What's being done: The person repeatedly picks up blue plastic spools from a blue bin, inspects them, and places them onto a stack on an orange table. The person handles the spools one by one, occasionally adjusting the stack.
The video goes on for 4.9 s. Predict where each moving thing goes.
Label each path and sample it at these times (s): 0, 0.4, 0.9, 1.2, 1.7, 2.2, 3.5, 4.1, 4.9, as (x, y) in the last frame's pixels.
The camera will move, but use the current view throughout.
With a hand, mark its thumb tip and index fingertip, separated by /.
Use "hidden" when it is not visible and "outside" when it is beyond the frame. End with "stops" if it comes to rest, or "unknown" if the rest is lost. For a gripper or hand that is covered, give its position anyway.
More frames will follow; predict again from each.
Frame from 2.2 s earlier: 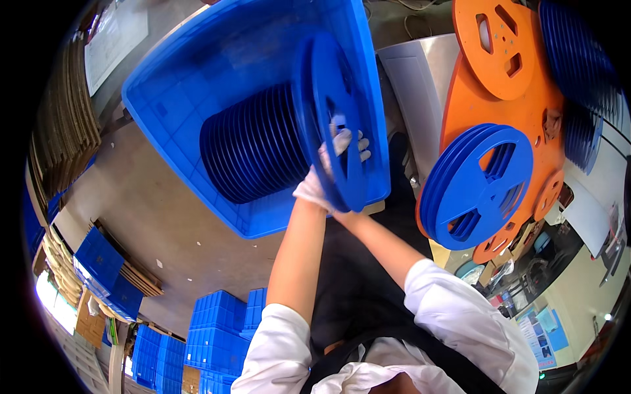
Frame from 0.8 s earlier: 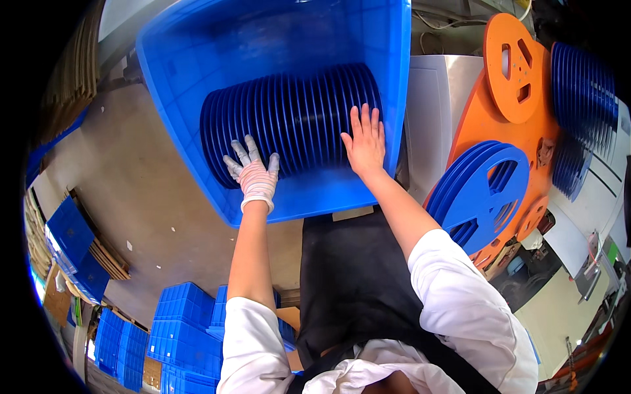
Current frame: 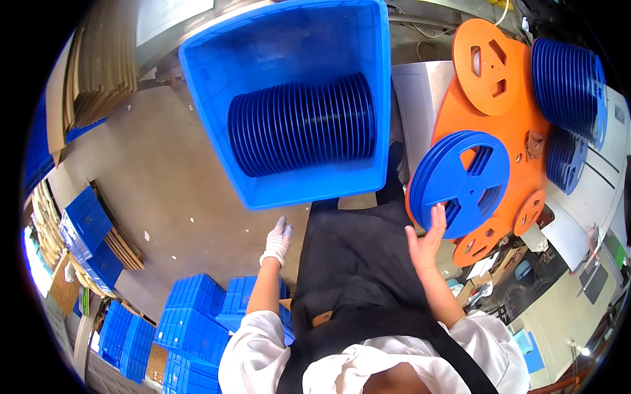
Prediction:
short stack of blue spools: (461, 184) (464, 185) (488, 188) (492, 230) (466, 238) (508, 300) (535, 243) (540, 222) (578, 273)
blue plastic spool: hidden hidden hidden hidden hidden (495, 344) outside (194, 369) outside
left hand: (291, 227)/(285, 217) (284, 228)/(279, 216) (255, 229)/(249, 214) (258, 219)/(254, 198) (242, 315)/(215, 276) (483, 341)/(440, 229) outside (189, 378)/(242, 362) outside/(440, 372)
right hand: (410, 226)/(435, 207) (406, 213)/(429, 199) (476, 216)/(485, 202) (545, 300)/(542, 280) (542, 315)/(541, 294) outside/(510, 368) (561, 318)/(561, 285) (568, 325)/(576, 302) (563, 380)/(583, 343)

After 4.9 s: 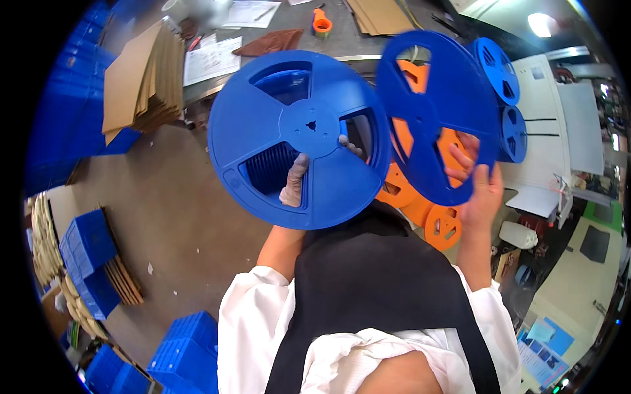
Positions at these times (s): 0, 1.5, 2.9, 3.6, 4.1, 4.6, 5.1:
short stack of blue spools: (436, 118) (334, 116) (297, 132) (310, 126) (306, 122) (309, 125) (316, 111)
right hand: (482, 159)/(474, 137) (306, 209)/(292, 165) (380, 207)/(376, 207) unknown

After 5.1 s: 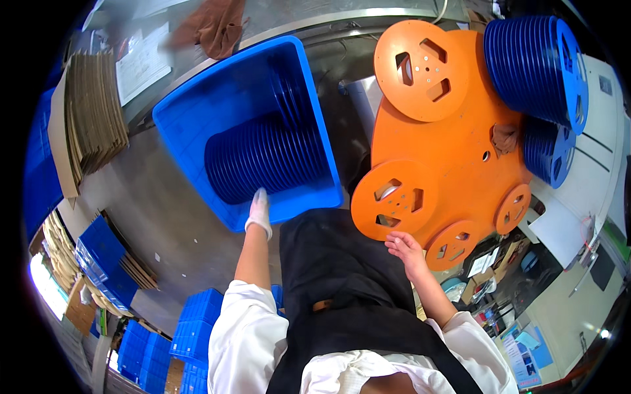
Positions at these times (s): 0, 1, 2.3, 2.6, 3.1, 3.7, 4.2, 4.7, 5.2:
thick stack of blue spools: (554, 71) (562, 74) (361, 263) (369, 275) (395, 289) (424, 292) (419, 277) (419, 269) (426, 265)
blue plastic spool: hidden hidden (334, 366) (328, 383) outside outside outside hidden outside
left hand: (261, 192)/(264, 189) (299, 273)/(291, 263) (202, 251)/(202, 230) (213, 271)/(208, 252) (328, 314)/(325, 266) (274, 329)/(221, 322) (275, 329)/(239, 339) outside (180, 351)/(261, 371)
right hand: (397, 239)/(392, 234) (518, 37)/(523, 46) (444, 361)/(440, 335) (430, 387)/(430, 364) outside/(412, 349) (440, 368)/(421, 347) (447, 348)/(433, 332) (452, 342)/(440, 327) (454, 337)/(442, 322)

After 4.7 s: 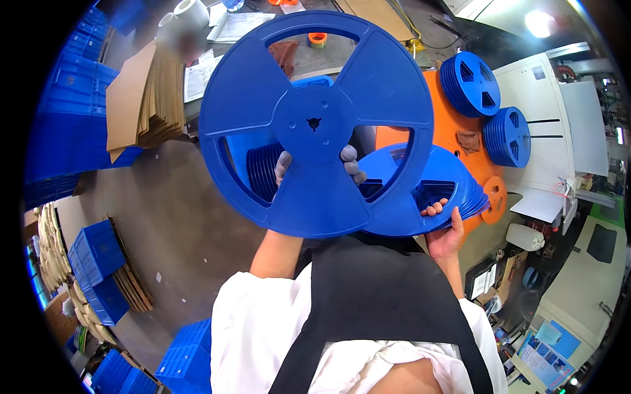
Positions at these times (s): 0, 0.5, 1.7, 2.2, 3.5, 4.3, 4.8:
thick stack of blue spools: (419, 190) (421, 188) (439, 177) (439, 178) (418, 179) (391, 165) (401, 171)
left hand: (284, 170)/(339, 138) (295, 136)/(352, 130) (305, 141)/(305, 146) (309, 132)/(309, 137) (288, 183)/(291, 183) (379, 184)/(383, 151) (386, 159)/(390, 128)
right hand: (457, 208)/(444, 200) (456, 204)/(444, 198) (489, 194)/(476, 190) (487, 197)/(475, 193) (480, 207)/(466, 200) (462, 203)/(445, 194) (463, 217)/(447, 208)

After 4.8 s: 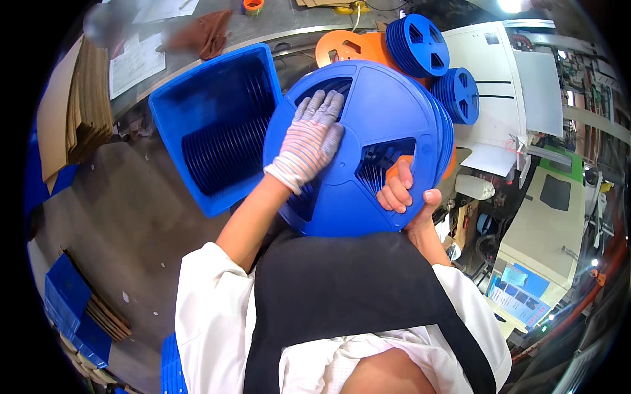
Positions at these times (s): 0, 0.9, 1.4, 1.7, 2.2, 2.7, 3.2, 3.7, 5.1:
thick stack of blue spools: (358, 148) (367, 136) (358, 136) (367, 131) (375, 122) (348, 146) (368, 144) (380, 139) (378, 164)
blue plastic spool: hidden (326, 137) (196, 145) (202, 142) (174, 164) (292, 144) (200, 154) (185, 158) (213, 151)
left hand: (337, 134)/(341, 100) (327, 153)/(304, 136) (190, 166)/(236, 133) (195, 164)/(238, 131) (164, 191)/(194, 151) (314, 163)/(314, 137) (197, 180)/(240, 145) (169, 196)/(209, 160) (199, 167)/(246, 144)
right hand: (431, 195)/(411, 184) (360, 184)/(351, 161) (418, 166)/(402, 163) (445, 171)/(430, 167) (467, 177)/(448, 174) (322, 215)/(311, 182) (431, 162)/(406, 158) (471, 192)/(448, 190) (415, 163)/(401, 156)

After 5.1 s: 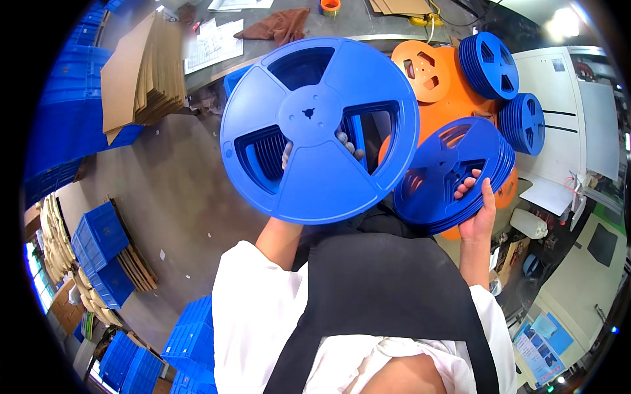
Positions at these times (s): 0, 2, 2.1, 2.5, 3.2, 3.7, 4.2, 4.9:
thick stack of blue spools: (454, 174) (442, 148) (444, 143) (449, 128) (476, 161) (482, 151) (490, 134) (493, 155)
blue plastic spool: (314, 125) (320, 84) (320, 84) hidden hidden hidden hidden hidden
blue plastic spool: hidden (438, 145) (442, 141) (445, 124) (378, 105) (348, 105) (315, 107) (362, 108)
left hand: (290, 141)/(340, 130) (278, 150)/(288, 143) (289, 120)/(292, 115) (392, 109)/(391, 86) (358, 123)/(398, 121) (315, 131)/(372, 116) (326, 124)/(344, 104) (352, 141)/(390, 123)
right hand: (488, 179)/(475, 171) (508, 197)/(490, 181) (514, 195)/(496, 177) (520, 177)/(500, 158) (501, 186)/(483, 169) (536, 212)/(526, 183) (545, 207)/(536, 174) (520, 175)/(507, 157)

